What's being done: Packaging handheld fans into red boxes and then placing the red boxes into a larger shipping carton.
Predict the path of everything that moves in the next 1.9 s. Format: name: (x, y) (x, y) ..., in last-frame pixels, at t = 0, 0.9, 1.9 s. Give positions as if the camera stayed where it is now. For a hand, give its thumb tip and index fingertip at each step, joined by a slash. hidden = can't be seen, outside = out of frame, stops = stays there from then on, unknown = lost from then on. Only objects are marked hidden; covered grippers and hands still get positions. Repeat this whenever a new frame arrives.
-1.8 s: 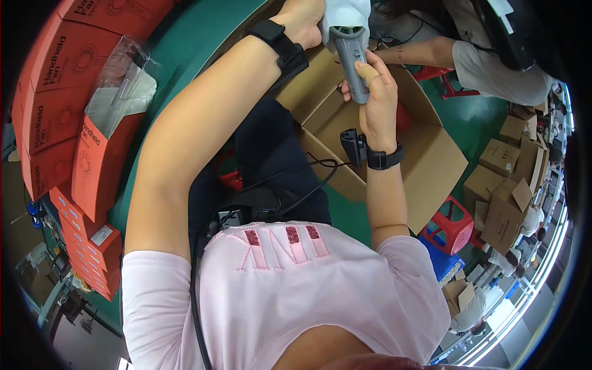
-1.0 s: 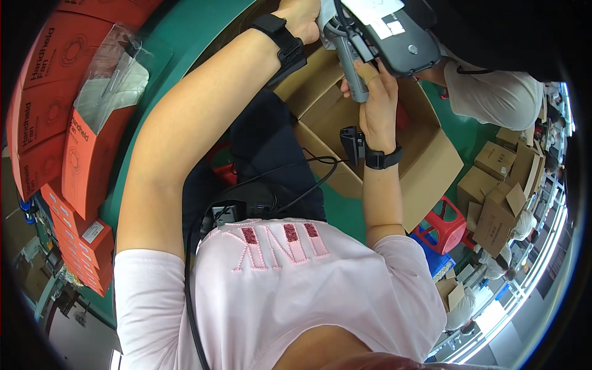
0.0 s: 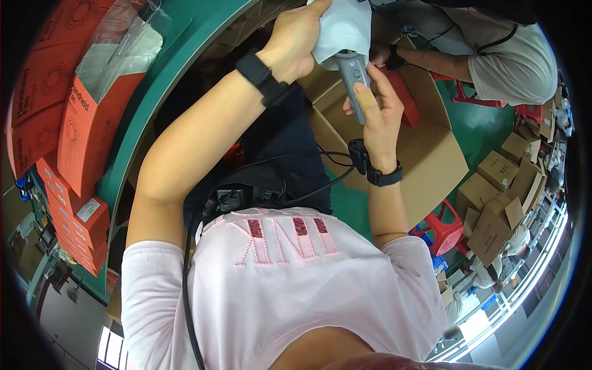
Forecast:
gray handheld fan in white sleeve: (347, 48) (331, 93) outside
left hand: outside/(335, 8) (347, 97)/(363, 96) unknown
right hand: (354, 85)/(356, 61) (359, 130)/(367, 121) outside

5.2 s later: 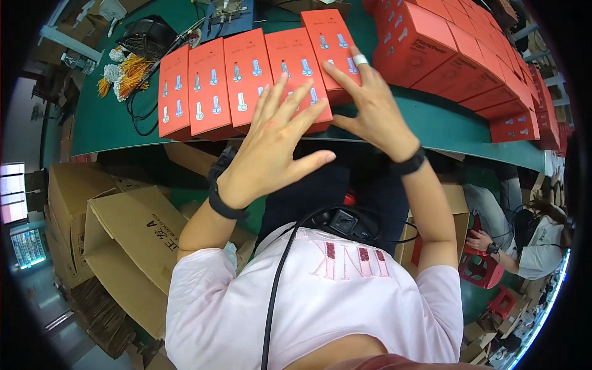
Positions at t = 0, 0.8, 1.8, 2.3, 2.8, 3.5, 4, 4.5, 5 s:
red handheld fan box: (331, 51) (408, 123) (408, 157) (401, 157) (403, 141) (410, 130) (440, 127) (434, 128) (418, 117)
clear plastic tray: hidden hidden hidden hidden hidden hidden hidden (447, 138) (422, 124)
left hand: (325, 156)/(325, 103) (417, 171)/(465, 121) (427, 196)/(462, 163) (412, 195)/(452, 160) (407, 177)/(435, 142) (410, 163)/(445, 128) (421, 157)/(456, 104) (418, 153)/(456, 107) (404, 145)/(443, 102)
right hand: (342, 110)/(331, 61) (441, 155)/(460, 124) (439, 189)/(444, 153) (433, 188)/(436, 155) (424, 165)/(428, 143) (427, 148)/(420, 124) (451, 154)/(451, 135) (433, 161)/(435, 129) (413, 138)/(413, 127)

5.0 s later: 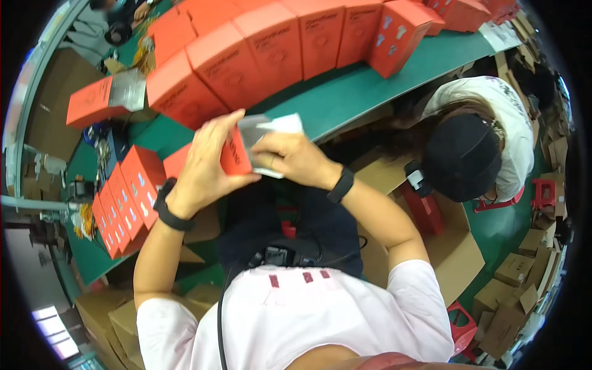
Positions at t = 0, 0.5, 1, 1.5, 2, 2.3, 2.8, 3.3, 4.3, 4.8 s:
red handheld fan box: (222, 153) (197, 159) (180, 174) stops
gray handheld fan in white sleeve: hidden (275, 112) (261, 103) (187, 88) (228, 145) (238, 147) (235, 160) (251, 167) (262, 150) (306, 155)
clear plastic tray: (254, 143) (288, 121) (277, 117) (265, 114) (292, 99) stops
left hand: (250, 176)/(245, 112) (253, 144)/(231, 103) (265, 116)/(254, 83) (193, 72)/(172, 68) (164, 114)/(212, 84) (181, 117)/(229, 92) (183, 139)/(232, 109) (189, 118)/(224, 106) (324, 189)/(323, 154) (315, 149)/(338, 134)
right hand: (259, 161)/(254, 150) (332, 93)/(326, 78) (277, 86)/(284, 79) (271, 106)/(268, 95) (304, 184)/(294, 172) (276, 192)/(272, 181) (280, 194)/(287, 158) (293, 205)/(284, 169) (317, 182)/(348, 134) (355, 198)/(396, 146)

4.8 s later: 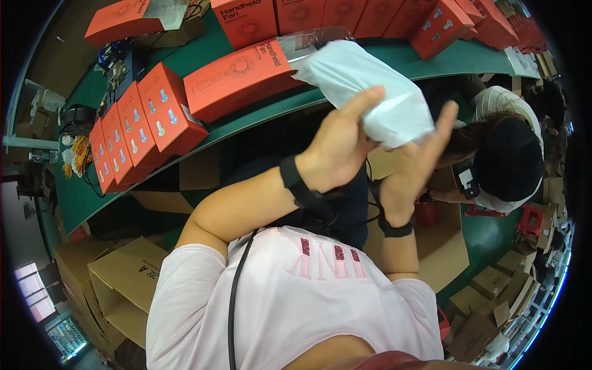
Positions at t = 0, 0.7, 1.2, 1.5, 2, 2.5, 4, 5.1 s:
red handheld fan box: (240, 79) (240, 79) (235, 77) (236, 82) (238, 81) (305, 34) (339, 38) hidden
gray handheld fan in white sleeve: (368, 92) (367, 193) (334, 41) (318, 66) (320, 67) (335, 26) hidden hidden
clear plastic tray: (313, 43) (313, 43) (313, 43) (313, 43) (322, 69) (334, 14) hidden hidden
left hand: (379, 88)/(391, 86) (338, 163)/(353, 151) (281, 94)/(253, 42) (283, 99)/(265, 51) (280, 97)/(268, 45) (349, 66)/outside (320, 99)/(288, 43) (236, 191)/(234, 171)
right hand: (410, 138)/(443, 105) (387, 164)/(350, 145) (351, 43)/(333, 23) (297, 58)/(308, 44) (347, 54)/(373, 72) (375, 30)/(365, 10) (337, 46)/outside (191, 150)/(166, 100)

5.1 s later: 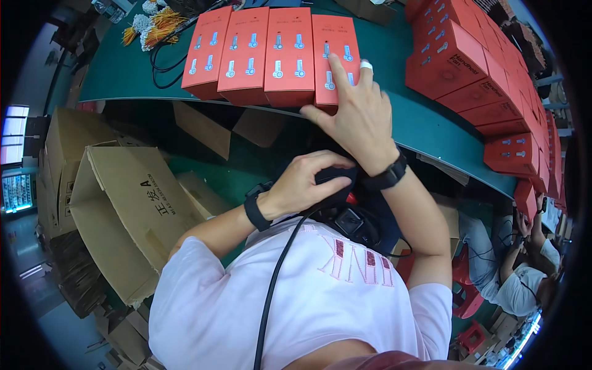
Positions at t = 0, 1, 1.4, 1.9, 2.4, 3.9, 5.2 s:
red handheld fan box: (336, 61) (477, 142) (485, 167) (492, 170) (474, 173) (440, 147) (475, 145)
left hand: (347, 186)/(353, 167) (464, 158)/(487, 109) (471, 159)/(496, 115) (456, 171)/(488, 137) (443, 165)/(492, 146) (411, 173)/(448, 147) (430, 157)/(470, 101)
right hand: (317, 115)/(336, 55) (481, 162)/(489, 127) (500, 176)/(503, 143) (472, 161)/(497, 147) (472, 172)/(476, 153) (436, 161)/(431, 142) (453, 152)/(468, 119)

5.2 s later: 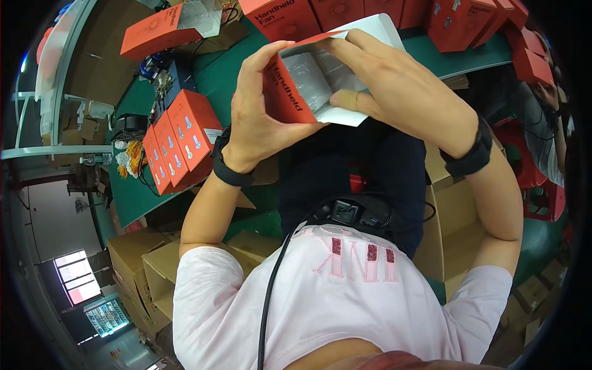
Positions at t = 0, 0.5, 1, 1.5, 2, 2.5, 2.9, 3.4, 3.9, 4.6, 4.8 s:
red handheld fan box: (287, 91) (272, 88) (252, 105) (212, 127) stops
gray handheld fan in white sleeve: hidden (323, 71) (327, 68) (330, 52) (263, 32) (274, 87) (313, 82) (293, 83) (313, 85) stops
clear plastic tray: (314, 79) (338, 68) (332, 76) (328, 71) (323, 64) stops
left hand: (330, 118)/(288, 41) (313, 110)/(303, 47) (321, 93)/(300, 48) (340, 69)/(322, 46) (209, 29)/(198, 12) (217, 51)/(238, 35) (237, 42)/(273, 27) (232, 56)/(261, 35) (253, 50)/(293, 33) (232, 41)/(265, 22) (229, 40)/(261, 19)
right hand: (340, 94)/(321, 48) (354, 75)/(359, 70) (361, 60)/(366, 48) (336, 43)/(341, 39) (361, 58)/(357, 39) (352, 119)/(330, 99) (333, 135)/(335, 103) (336, 125)/(343, 72) (341, 122)/(334, 121) (348, 121)/(336, 103) (350, 122)/(337, 103)

